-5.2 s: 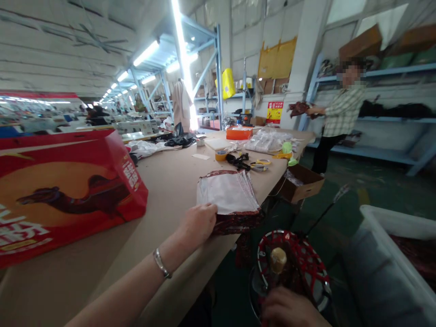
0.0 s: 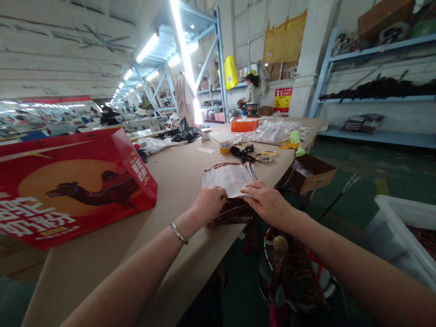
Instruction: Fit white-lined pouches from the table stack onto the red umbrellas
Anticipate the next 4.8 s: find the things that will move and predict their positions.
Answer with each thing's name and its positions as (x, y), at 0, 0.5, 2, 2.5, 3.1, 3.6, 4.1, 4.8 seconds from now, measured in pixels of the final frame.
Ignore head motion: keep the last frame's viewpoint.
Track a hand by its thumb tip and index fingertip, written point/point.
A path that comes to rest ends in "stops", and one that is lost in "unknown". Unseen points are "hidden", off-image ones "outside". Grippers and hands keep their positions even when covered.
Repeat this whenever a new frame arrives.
red patterned white-lined pouch: (228, 181) (228, 177) (280, 253) (280, 253) (280, 253) (272, 246) (270, 225) (302, 273)
left hand: (224, 198)/(226, 203) (217, 193)/(217, 197) (275, 243)/(274, 249) unknown
right hand: (246, 197)/(240, 194) (249, 182)/(250, 184) unknown

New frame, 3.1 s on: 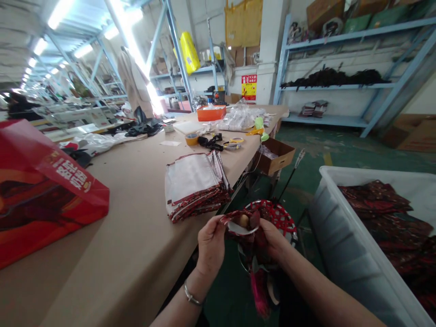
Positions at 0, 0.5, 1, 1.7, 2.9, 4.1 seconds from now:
red patterned white-lined pouch: (247, 232) (240, 227) (234, 209) (270, 243) (258, 254) (258, 254)
red patterned white-lined pouch: (192, 177) (192, 177) (192, 177) (192, 177) (184, 172) (188, 173)
left hand: (230, 223)/(233, 223) (213, 224)/(215, 220) unknown
right hand: (252, 219)/(246, 221) (260, 222)/(256, 226) (248, 215)/(238, 206) (268, 220)/(271, 215) (188, 186)/(193, 185) (197, 164)/(188, 162)

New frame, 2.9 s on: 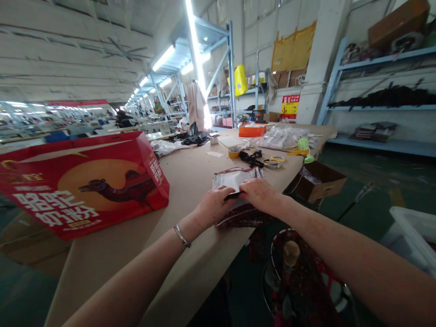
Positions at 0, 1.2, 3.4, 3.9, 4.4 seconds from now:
red patterned white-lined pouch: (235, 182) (240, 183) (293, 270) (288, 249) (287, 265)
left hand: (235, 200)/(238, 195) (225, 181)/(221, 179) (279, 260)/(281, 253) (267, 238)/(266, 240) (271, 254)/(271, 248)
right hand: (239, 196)/(242, 196) (253, 177)/(243, 174) unknown

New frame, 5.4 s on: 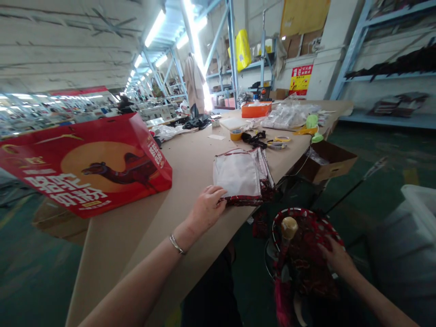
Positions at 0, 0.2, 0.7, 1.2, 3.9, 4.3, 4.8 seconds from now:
red patterned white-lined pouch: (310, 254) (311, 265) (311, 265) (311, 265) (311, 265) hidden hidden
red patterned white-lined pouch: (236, 175) (236, 175) (233, 166) (236, 170) hidden (320, 267) (320, 267)
left hand: (224, 199)/(229, 194) (231, 198)/(236, 195) (230, 183)/(233, 184) (218, 175)/(217, 170) (235, 189)/(238, 187) (236, 186)/(238, 190) (232, 181)/(232, 186)
right hand: (318, 238)/(319, 235) (309, 213)/(306, 205) (245, 176)/(243, 176) (260, 193)/(256, 189) unknown

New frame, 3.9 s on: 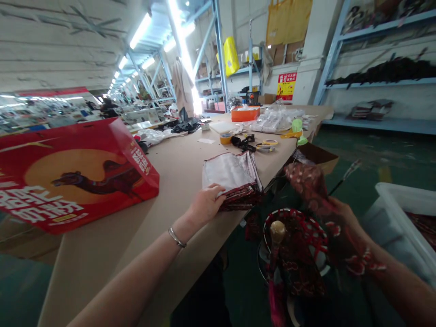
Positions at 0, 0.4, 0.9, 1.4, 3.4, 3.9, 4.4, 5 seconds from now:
red patterned white-lined pouch: (227, 173) (227, 173) (222, 170) (224, 170) (277, 240) (278, 235) (262, 243) (330, 175)
left hand: (223, 195)/(227, 193) (225, 192)/(227, 196) (220, 187)/(220, 192) (215, 181)/(215, 183) unknown

